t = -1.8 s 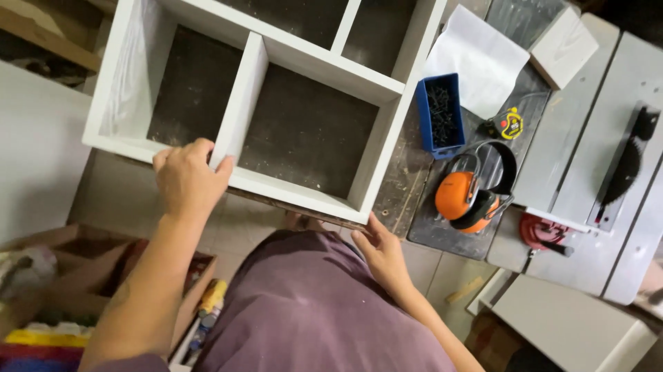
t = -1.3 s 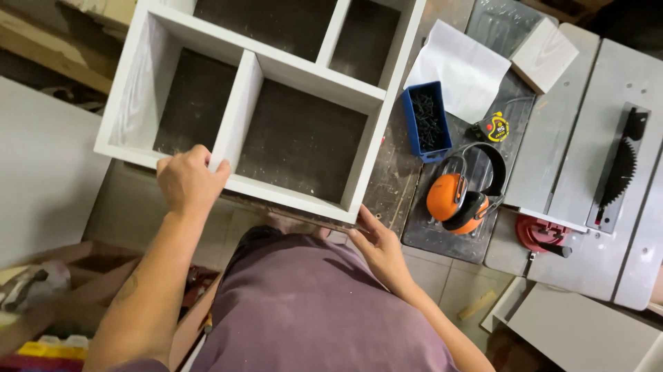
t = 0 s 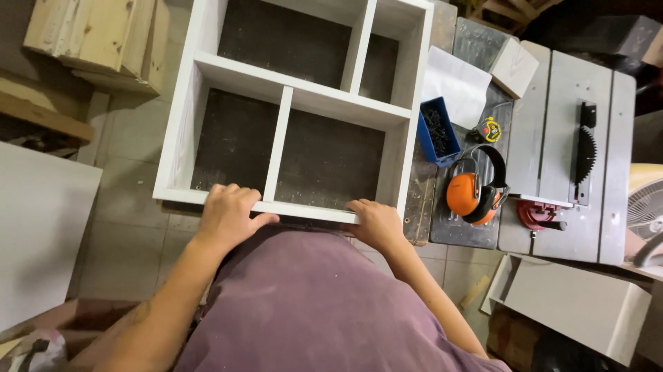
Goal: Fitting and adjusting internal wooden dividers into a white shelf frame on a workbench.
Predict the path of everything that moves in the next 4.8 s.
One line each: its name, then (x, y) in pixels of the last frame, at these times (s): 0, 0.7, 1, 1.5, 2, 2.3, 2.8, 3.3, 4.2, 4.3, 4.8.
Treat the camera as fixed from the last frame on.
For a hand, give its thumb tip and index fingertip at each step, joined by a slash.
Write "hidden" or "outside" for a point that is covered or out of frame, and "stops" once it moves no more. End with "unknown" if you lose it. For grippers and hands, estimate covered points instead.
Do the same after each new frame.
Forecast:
short white divider board: (359, 45) (359, 45) (359, 45) (359, 45) (359, 45) (359, 45) (359, 45) (359, 45) (360, 37) (352, 35) (325, 23)
left hand: (274, 218)/(255, 205) (281, 178)/(267, 171) (280, 178)/(266, 173) (279, 178)/(266, 174) (279, 179)/(266, 172) (279, 180)/(267, 172) (274, 177)/(261, 175) (272, 178)/(259, 175) (270, 181)/(259, 175) (269, 180)/(257, 175) (270, 179)/(258, 169)
right hand: (343, 228)/(348, 210) (347, 227)/(348, 209) (349, 228)/(348, 208) (349, 227)/(349, 209) (346, 228)/(348, 209) (347, 228)/(348, 209) (347, 228)/(348, 208) (340, 226)/(345, 204) (340, 87)/(345, 74) (340, 86)/(342, 73) (321, 69)/(321, 62)

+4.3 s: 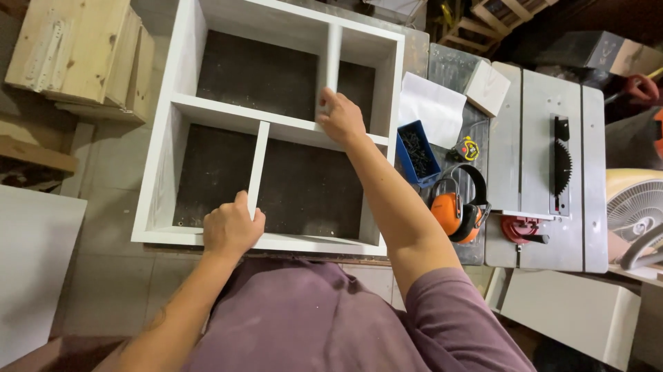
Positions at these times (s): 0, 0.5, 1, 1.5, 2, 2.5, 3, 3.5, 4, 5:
white wooden shelf frame: (277, 124) (277, 124) (277, 124) (277, 124) (277, 124) (277, 124) (278, 124) (277, 121) (303, 116) (284, 122)
short white divider board: (330, 68) (304, 58) (306, 61) (305, 71) (305, 71) (305, 71) (305, 71) (308, 65) (312, 66) (314, 65)
left hand: (254, 214)/(243, 209) (255, 212)/(244, 202) (256, 211)/(244, 200) (266, 212)/(253, 205) (259, 212)/(247, 208) (248, 209)/(236, 207) (281, 175)/(252, 151) (312, 100)/(301, 94) (316, 101)/(299, 92) (320, 105)/(304, 87)
right hand: (321, 117)/(323, 104) (302, 102)/(301, 96) (306, 101)/(303, 96) (314, 143)/(326, 107) (321, 138)/(329, 130) (321, 137)/(328, 128) (383, 153)/(404, 124) (388, 151)/(395, 143) (384, 203)/(397, 185) (349, 181)/(366, 157)

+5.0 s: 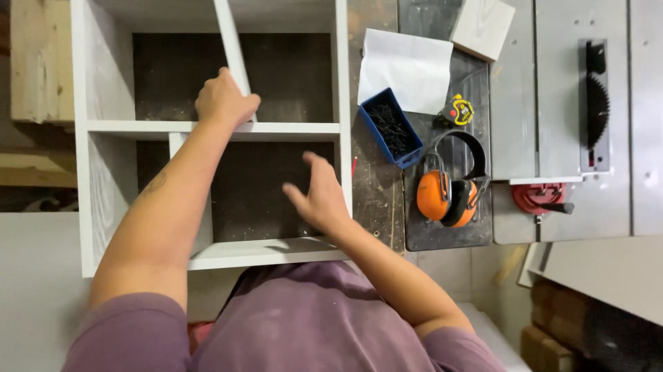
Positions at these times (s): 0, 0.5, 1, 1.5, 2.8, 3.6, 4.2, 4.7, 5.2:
short white divider board: (197, 202) (197, 202) (197, 202) (197, 202) (158, 185) (175, 201) stops
short white divider board: (233, 54) (248, 52) (290, 49) (265, 48) (267, 77) stops
left hand: (249, 101)/(229, 82) (261, 73)/(246, 69) (286, 83)/(282, 73) (263, 85)/(258, 72) (171, 215)/(160, 205) (116, 157)/(78, 117) (135, 138)/(92, 129) (89, 160)/(85, 133) (149, 166)/(99, 145)
right hand: (288, 187)/(306, 155) (314, 146)/(317, 115) (329, 142)/(353, 103) (330, 138)/(350, 97) (331, 139)/(324, 122) (326, 141)/(320, 127) (329, 141)/(323, 124) (328, 141)/(313, 116) (325, 144)/(317, 105)

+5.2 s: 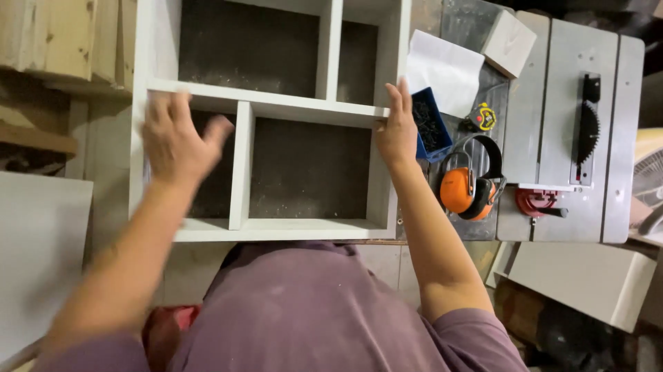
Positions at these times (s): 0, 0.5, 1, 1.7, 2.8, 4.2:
white wooden shelf frame: (267, 101) (270, 99) (272, 105) (276, 112) (274, 106) (262, 101)
short white divider board: (241, 165) (246, 159) (254, 160) (255, 162) (267, 160) (256, 159)
left hand: (223, 125)/(188, 95) (252, 171)/(235, 159) (256, 171)/(236, 163) (255, 167)/(237, 167) (274, 173)/(257, 170) (269, 220)/(237, 198)
right hand: (383, 127)/(389, 89) (383, 146)/(407, 114) (387, 145)/(413, 115) (385, 172)/(405, 145) (383, 172)/(402, 147) (333, 167)/(341, 140)

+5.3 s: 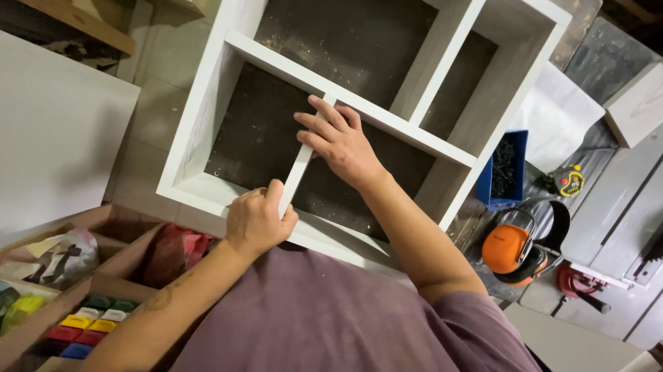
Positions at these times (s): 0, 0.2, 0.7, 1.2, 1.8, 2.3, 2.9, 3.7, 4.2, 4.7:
short white divider board: (304, 157) (304, 156) (316, 165) stops
short white divider board: (439, 60) (439, 60) (439, 60) (439, 60) (453, 44) (463, 167) (405, 196) (423, 192) (417, 190) (414, 189)
long white divider board: (349, 101) (349, 101) (349, 101) (338, 93) (347, 96) (342, 91) (338, 88) (342, 88) (337, 85) (335, 85)
left hand: (286, 207)/(275, 197) (288, 208)/(277, 192) (308, 211)/(278, 185) (329, 177)/(318, 153) (434, 87)/(427, 74) (435, 211)/(410, 204) (390, 229)/(368, 228) (401, 231)/(399, 211) (397, 226)/(392, 207) (415, 229)/(385, 209)
right hand: (303, 157)/(300, 135) (305, 146)/(300, 137) (333, 167)/(330, 128) (441, 160)/(456, 140) (464, 167)/(460, 148) (461, 162)/(452, 143) (454, 157)/(456, 145) (466, 164)/(459, 141) (470, 162)/(457, 142) (471, 165)/(457, 145)

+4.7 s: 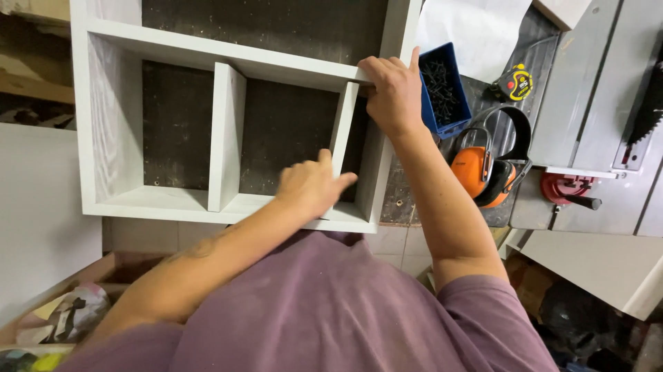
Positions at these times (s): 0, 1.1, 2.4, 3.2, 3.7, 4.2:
short white divider board: (226, 136) (187, 120) (186, 134) stops
short white divider board: (342, 134) (335, 154) (335, 154) (335, 154) (335, 154) (331, 150)
long white divider board: (234, 55) (244, 56) (250, 60) stops
left hand: (354, 174)/(323, 165) (198, 162)/(179, 162) (189, 114)/(169, 95) (136, 69)/(119, 32) (116, 59)/(117, 27) (115, 54)/(113, 27)
right hand: (389, 91)/(366, 74) (378, 87)/(364, 82) (372, 94)/(361, 81) (374, 98)/(364, 85) (371, 95)/(362, 77) (327, 150)/(350, 113)

